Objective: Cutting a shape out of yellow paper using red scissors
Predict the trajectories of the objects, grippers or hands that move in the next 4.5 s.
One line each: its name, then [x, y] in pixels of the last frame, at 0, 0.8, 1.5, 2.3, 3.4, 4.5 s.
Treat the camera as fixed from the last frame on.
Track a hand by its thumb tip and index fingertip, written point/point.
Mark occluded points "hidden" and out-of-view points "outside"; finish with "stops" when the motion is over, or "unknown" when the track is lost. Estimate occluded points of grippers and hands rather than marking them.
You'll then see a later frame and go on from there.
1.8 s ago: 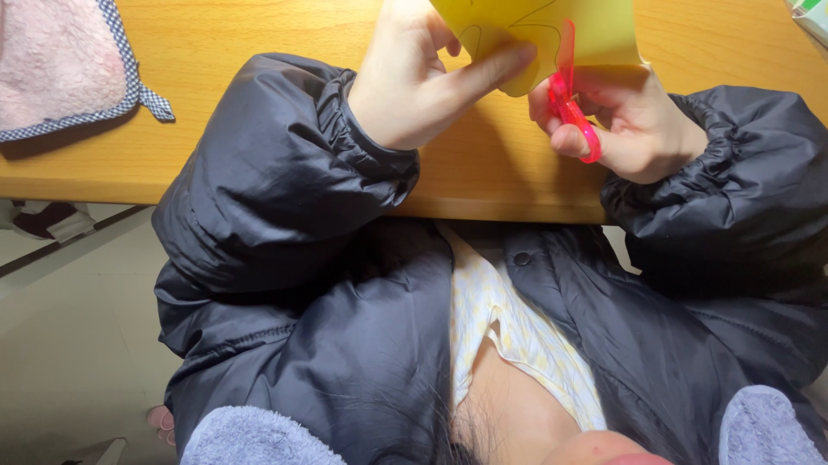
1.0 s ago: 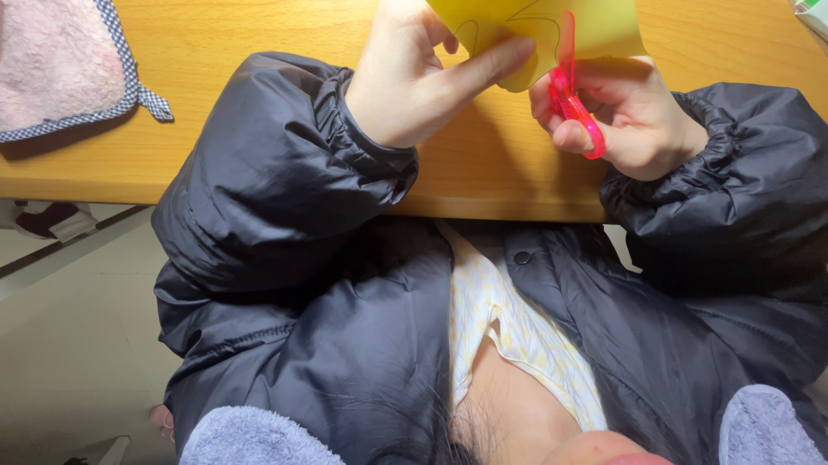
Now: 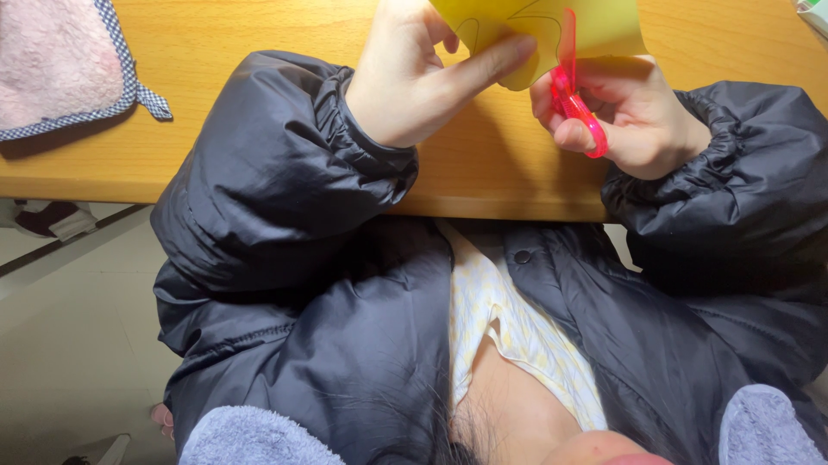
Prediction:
left hand: [527, 41]/[510, 56] [534, 38]/[526, 47] [536, 26]/[526, 54] [534, 30]/[517, 58] [533, 42]/[519, 74] [531, 40]/[518, 67]
right hand: [556, 130]/[547, 119] [556, 130]/[547, 117] [546, 117]/[551, 127] [551, 130]/[547, 134] [545, 128]/[549, 137] [548, 133]/[543, 131]

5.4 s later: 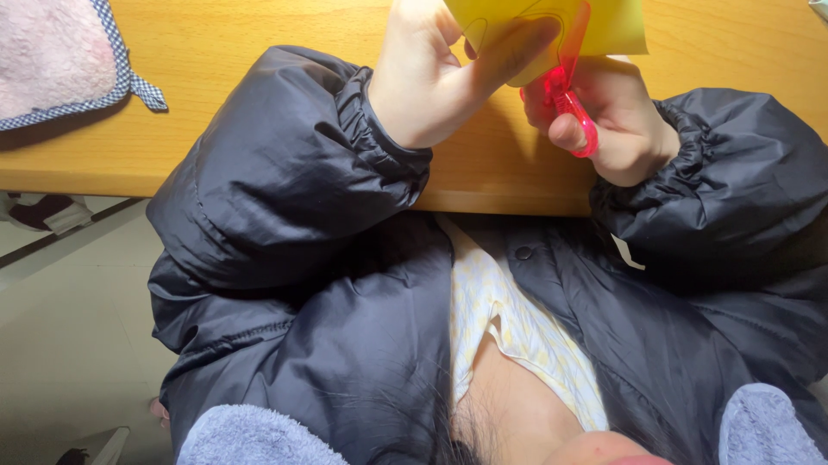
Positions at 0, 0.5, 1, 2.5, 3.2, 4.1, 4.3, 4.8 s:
right hand: [555, 127]/[550, 128] [554, 123]/[545, 123] [554, 120]/[544, 125] [552, 114]/[546, 119] [556, 113]/[542, 118] [554, 109]/[543, 117] [552, 111]/[544, 120] [547, 111]/[551, 119]

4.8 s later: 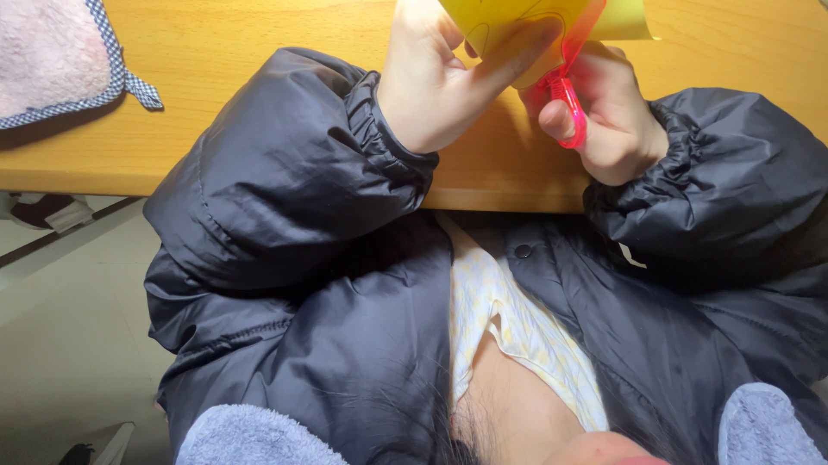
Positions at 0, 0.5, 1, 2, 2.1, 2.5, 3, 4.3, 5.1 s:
yellow paper with drawn outline: [540, 13] [538, 14] [539, 15] [549, 19] [553, 16] [560, 21] [560, 21] [555, 25] [557, 17]
left hand: [547, 30]/[528, 60] [544, 32]/[532, 56] [547, 33]/[530, 59] [528, 2]/[494, 54] [522, 9]/[471, 57] [532, 24]/[469, 65] [540, 21]/[487, 70] [545, 17]/[471, 68] [511, 33]/[486, 64]
right hand: [544, 109]/[549, 116] [543, 111]/[536, 104] [543, 112]/[537, 105] [539, 105]/[536, 105] [540, 103]/[536, 99] [551, 103]/[541, 110] [545, 103]/[543, 112] [548, 105]/[554, 108] [549, 99]/[530, 81]

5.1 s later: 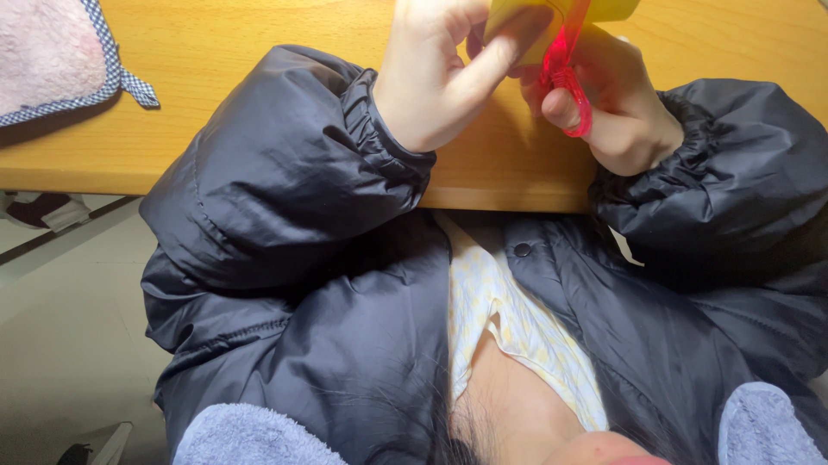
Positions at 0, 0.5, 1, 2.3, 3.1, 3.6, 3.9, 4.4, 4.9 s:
left hand: [510, 31]/[485, 63] [551, 41]/[540, 46] [519, 16]/[515, 34] [536, 24]/[509, 50] [537, 8]/[505, 47] [533, 16]/[520, 41] [531, 16]/[514, 44] [528, 18]/[530, 34] [528, 26]/[503, 41]
right hand: [549, 98]/[529, 80] [554, 98]/[544, 102] [548, 98]/[539, 91] [549, 96]/[548, 93] [547, 95]/[553, 97] [549, 97]/[547, 95] stops

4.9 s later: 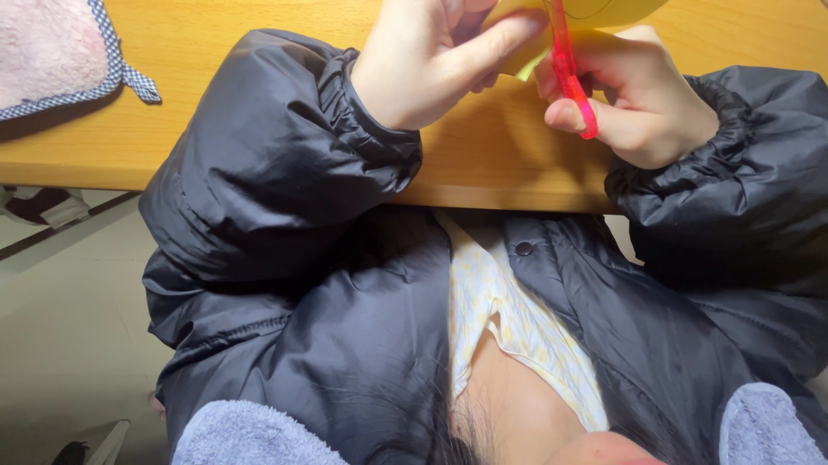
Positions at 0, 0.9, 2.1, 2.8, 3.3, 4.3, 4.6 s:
yellow paper with drawn outline: [569, 13] [547, 24] [547, 28] [547, 26] [547, 27] outside outside
red scissors: [565, 65] [561, 64] [561, 64] [562, 64] [562, 66] [548, 84] [566, 70]
left hand: [531, 26]/[505, 41] [536, 2]/[502, 37] [537, 5]/[510, 40] [537, 7]/[505, 40] [536, 5]/[501, 46] [521, 39]/[481, 83] [545, 16]/[512, 63]
right hand: [545, 114]/[549, 94] [545, 103]/[545, 97] [544, 105]/[544, 97] [545, 105]/[546, 98] [545, 105]/[548, 101] [533, 129]/[534, 123] [554, 116]/[541, 103]

